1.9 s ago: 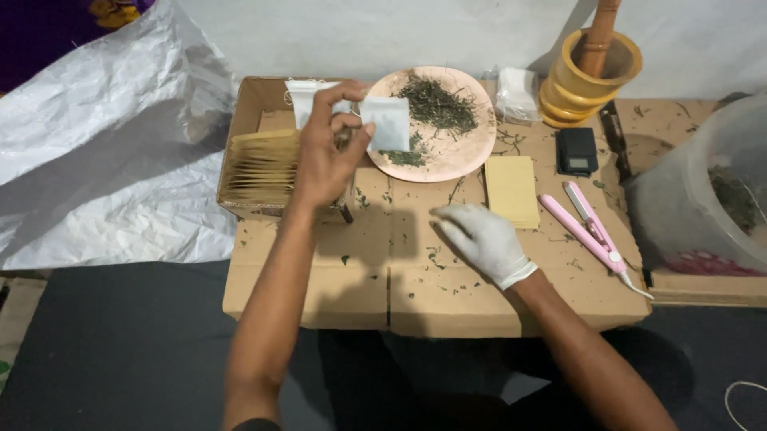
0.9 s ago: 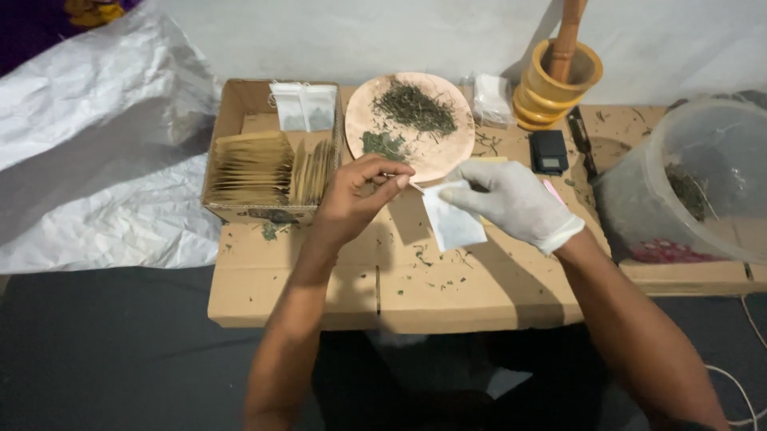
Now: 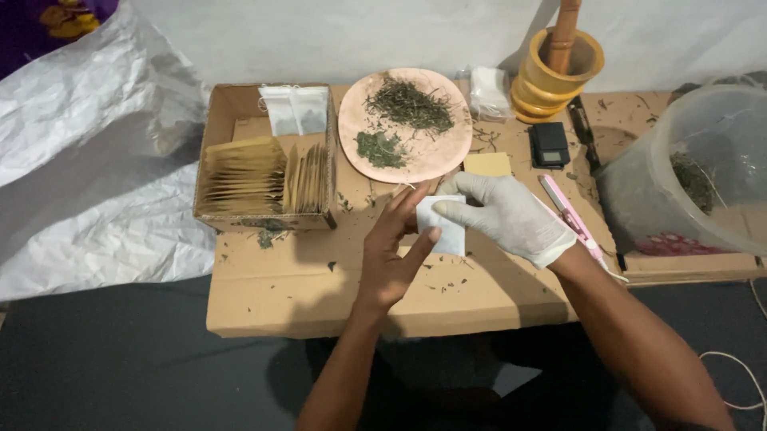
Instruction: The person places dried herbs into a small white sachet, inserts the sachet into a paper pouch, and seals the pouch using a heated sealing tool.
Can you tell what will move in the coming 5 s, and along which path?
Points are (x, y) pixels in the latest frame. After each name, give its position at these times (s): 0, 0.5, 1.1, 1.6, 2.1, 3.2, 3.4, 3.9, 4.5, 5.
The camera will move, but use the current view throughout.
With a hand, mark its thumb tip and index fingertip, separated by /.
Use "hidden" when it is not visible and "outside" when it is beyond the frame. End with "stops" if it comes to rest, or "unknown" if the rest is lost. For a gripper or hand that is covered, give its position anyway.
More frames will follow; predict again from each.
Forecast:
small white herb sachet with string: (442, 225) (415, 205) (416, 205) (454, 225) (489, 236) (476, 252) (473, 253) (458, 248) (462, 242) hidden
pink heat sealing iron: (570, 220) (570, 220) (569, 217) (602, 230) (562, 240) (532, 238) (529, 240) (515, 230) (535, 212) (550, 205)
left hand: (437, 230)/(424, 185) (417, 210)/(397, 164) (421, 209)/(398, 167) (455, 235)/(442, 186) (484, 244)/(487, 199) (475, 246)/(468, 202) (472, 248)/(463, 204) (457, 241)/(446, 197) (457, 235)/(452, 193) (453, 222)/(447, 177)
right hand: (438, 213)/(441, 207) (540, 193)/(560, 162) (553, 229)/(573, 220) (588, 250)/(576, 209) (519, 262)/(511, 215) (488, 247)/(483, 217) (487, 246)/(480, 218) (474, 240)/(467, 215) (472, 238)/(468, 213) (482, 232)/(473, 204)

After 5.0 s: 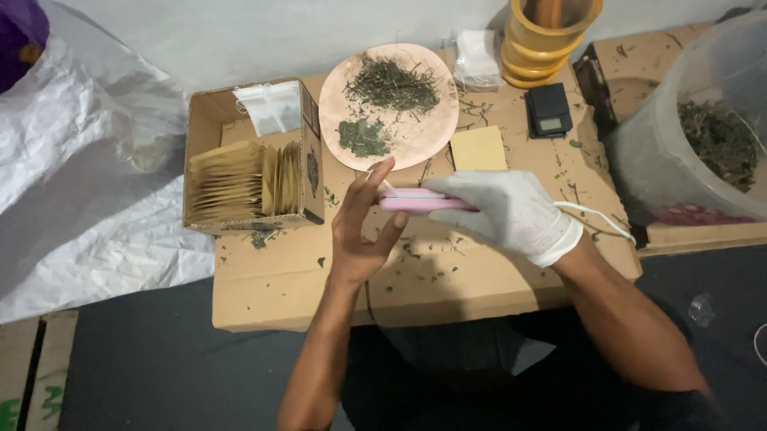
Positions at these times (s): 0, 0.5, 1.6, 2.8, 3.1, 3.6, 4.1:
pink heat sealing iron: (431, 201) (424, 194) (433, 199) (435, 174) stops
left hand: (407, 211)/(388, 166) (401, 189)/(388, 144) (395, 162)/(398, 131) (422, 190)/(412, 182) (411, 186)/(409, 184) (411, 186)/(405, 180) (404, 184)/(404, 177)
right hand: (438, 218)/(426, 190) (431, 205)/(420, 181) (431, 212)/(416, 185) (434, 190)/(428, 173) (435, 191)/(429, 182) (434, 191)/(425, 174) (426, 190)/(425, 167)

